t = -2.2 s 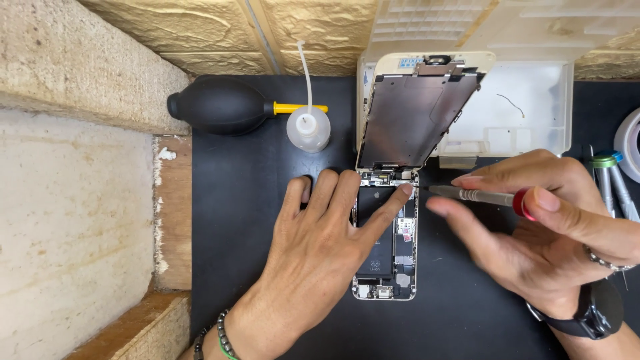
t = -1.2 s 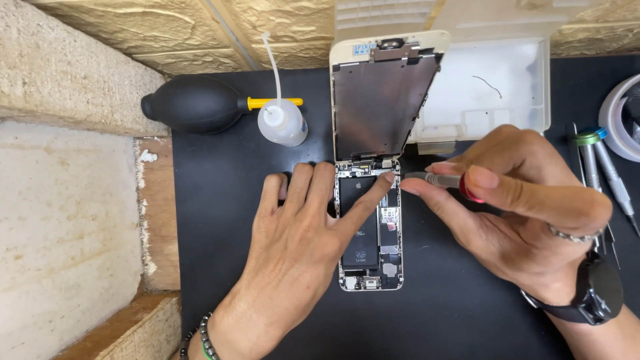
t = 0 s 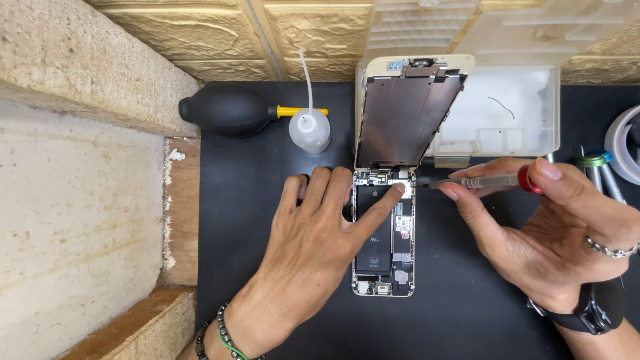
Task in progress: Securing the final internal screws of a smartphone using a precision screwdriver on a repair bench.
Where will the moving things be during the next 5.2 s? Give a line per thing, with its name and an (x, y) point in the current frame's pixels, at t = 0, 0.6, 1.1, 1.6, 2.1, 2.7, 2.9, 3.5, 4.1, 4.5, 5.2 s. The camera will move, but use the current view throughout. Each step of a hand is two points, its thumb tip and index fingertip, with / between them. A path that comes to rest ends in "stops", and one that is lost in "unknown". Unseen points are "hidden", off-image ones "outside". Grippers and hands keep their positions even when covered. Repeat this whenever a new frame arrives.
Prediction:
silver precision screwdriver with red cap: (482, 182) (492, 171) (494, 171) (490, 172) (485, 168) (483, 170) (484, 170) (475, 201) (490, 150) (484, 152) (490, 150)
right hand: (452, 179)/(483, 190) (460, 173)/(558, 135) (460, 174)/(559, 132) (457, 174)/(551, 130) (457, 168)/(547, 127) (452, 174)/(545, 131) (454, 173)/(548, 136) (514, 188)/(466, 187) (469, 151)/(558, 100) (464, 154)/(547, 102) (472, 150)/(558, 101)

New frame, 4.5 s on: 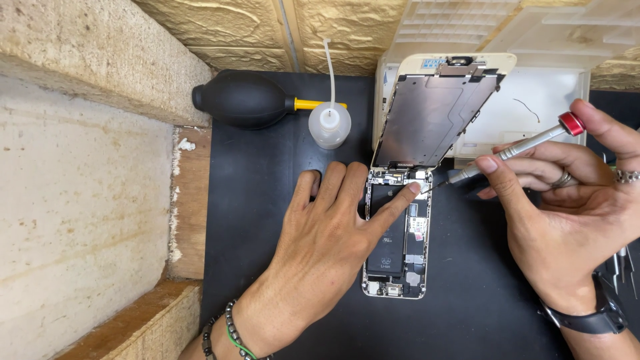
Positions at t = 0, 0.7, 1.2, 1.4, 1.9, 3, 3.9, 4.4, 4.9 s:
silver precision screwdriver with red cap: (508, 154) (514, 153) (524, 149) (531, 151) (517, 174) (518, 180) (542, 174) (522, 183) (520, 183)
left hand: (352, 207)/(416, 179) (352, 206)/(414, 180) (347, 206)/(414, 189) (363, 207)/(412, 189) (430, 239)/(426, 221) (427, 234)/(419, 227) (384, 218)/(417, 192) (378, 206)/(417, 189) (358, 200)/(417, 184)
right hand: (486, 155)/(580, 106) (494, 152)/(591, 105) (506, 149)/(610, 101) (510, 151)/(612, 103) (506, 176)/(600, 117) (502, 181)/(611, 124) (506, 167)/(634, 126) (489, 176)/(607, 150) (484, 178)/(602, 156)

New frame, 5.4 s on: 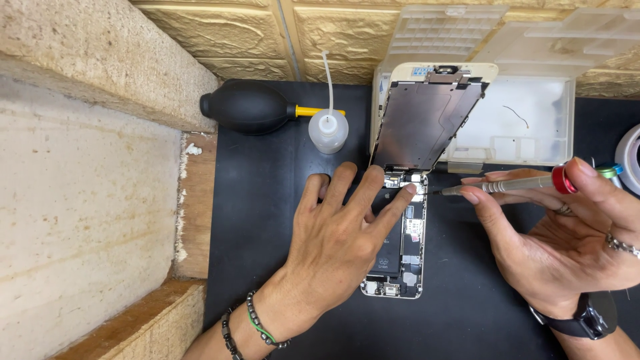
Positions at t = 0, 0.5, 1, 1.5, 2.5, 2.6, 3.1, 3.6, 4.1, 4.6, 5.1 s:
silver precision screwdriver with red cap: (501, 186) (495, 188) (492, 194) (484, 208) (468, 201) (469, 201) (477, 195) (478, 192) (466, 206) (463, 206) (464, 199)
left hand: (351, 198)/(409, 183) (352, 197)/(410, 182) (352, 198)/(410, 181) (354, 195)/(407, 182) (359, 195)/(410, 181) (359, 195)/(410, 180) (362, 194)/(409, 181) (360, 195)/(411, 181) (360, 195)/(410, 182) (365, 195)/(410, 182) (368, 195)/(410, 182)
right hand: (470, 187)/(576, 162) (464, 187)/(573, 170) (462, 200)/(567, 185) (503, 205)/(488, 196) (450, 212)/(503, 178) (450, 214)/(506, 170) (472, 210)/(498, 180) (454, 206)/(528, 178) (449, 212)/(499, 184) (438, 216)/(500, 191) (450, 213)/(498, 182)

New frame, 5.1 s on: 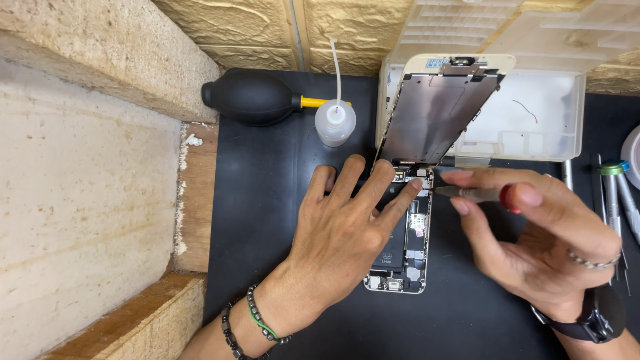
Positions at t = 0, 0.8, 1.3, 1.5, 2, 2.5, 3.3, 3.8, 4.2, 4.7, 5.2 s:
silver precision screwdriver with red cap: (474, 194) (477, 193) (546, 156) (555, 152) (520, 172) (521, 171) (530, 175) (537, 175) (545, 168) (532, 174) (513, 183)
left hand: (372, 190)/(416, 176) (376, 188)/(416, 175) (377, 190)/(417, 184) (394, 201)/(421, 187) (441, 244)/(434, 215) (438, 235)/(431, 218) (432, 227)/(426, 220) (428, 223)/(422, 204) (357, 202)/(414, 184) (355, 189)/(417, 179) (358, 187)/(415, 178)
right hand: (457, 209)/(511, 177) (470, 199)/(488, 172) (507, 158)/(544, 166) (517, 159)/(545, 166) (504, 182)/(612, 112) (503, 180)/(609, 113) (503, 184)/(634, 121) (507, 179)/(639, 123) (509, 168)/outside (496, 172)/(624, 141) (476, 184)/(597, 157)

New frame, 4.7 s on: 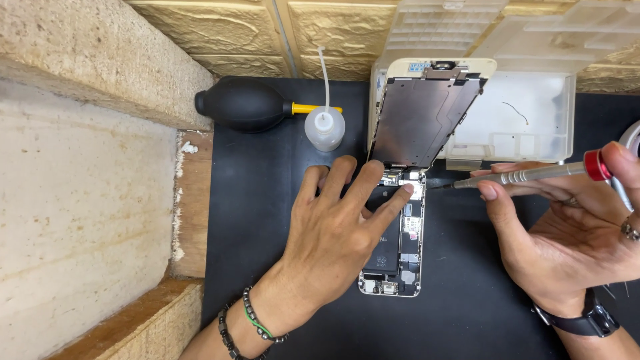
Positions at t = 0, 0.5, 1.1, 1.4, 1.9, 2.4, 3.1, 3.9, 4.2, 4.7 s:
silver precision screwdriver with red cap: (520, 176) (502, 185) (498, 187) (496, 189) (490, 192) (487, 193) (473, 198) (470, 193) (463, 193) (462, 194)
left hand: (347, 193)/(407, 182) (350, 191)/(405, 181) (354, 191)/(405, 181) (354, 192)/(405, 181) (354, 191)/(405, 181) (355, 191)/(404, 181) (362, 191)/(404, 182) (364, 192)/(405, 181) (367, 191)/(407, 180) (372, 191)/(406, 180)
right hand: (486, 174)/(607, 142) (468, 186)/(583, 159) (466, 185)/(573, 167) (466, 191)/(563, 172) (461, 197)/(561, 186) (457, 197)/(568, 195) (450, 210)/(512, 171) (452, 205)/(513, 178) (447, 208)/(499, 177) (449, 214)/(491, 178)

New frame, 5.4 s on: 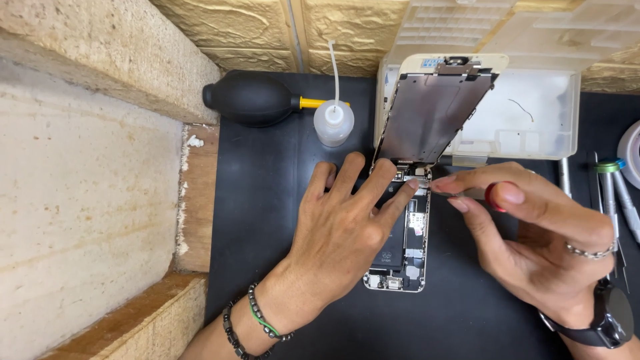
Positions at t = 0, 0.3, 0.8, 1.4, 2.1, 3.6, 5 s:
silver precision screwdriver with red cap: (466, 193) (468, 194) (476, 193) (480, 195) (488, 187) (497, 195) (473, 208)
left hand: (379, 188)/(413, 177) (378, 189)/(413, 177) (364, 188)/(413, 176) (374, 189)/(415, 174) (375, 188)/(415, 175) (364, 187)/(414, 176) (367, 186)/(414, 174)
right hand: (460, 208)/(495, 179) (445, 211)/(503, 186) (455, 206)/(519, 176) (440, 201)/(517, 183) (459, 192)/(542, 182) (462, 187)/(530, 184) (439, 208)/(526, 205)

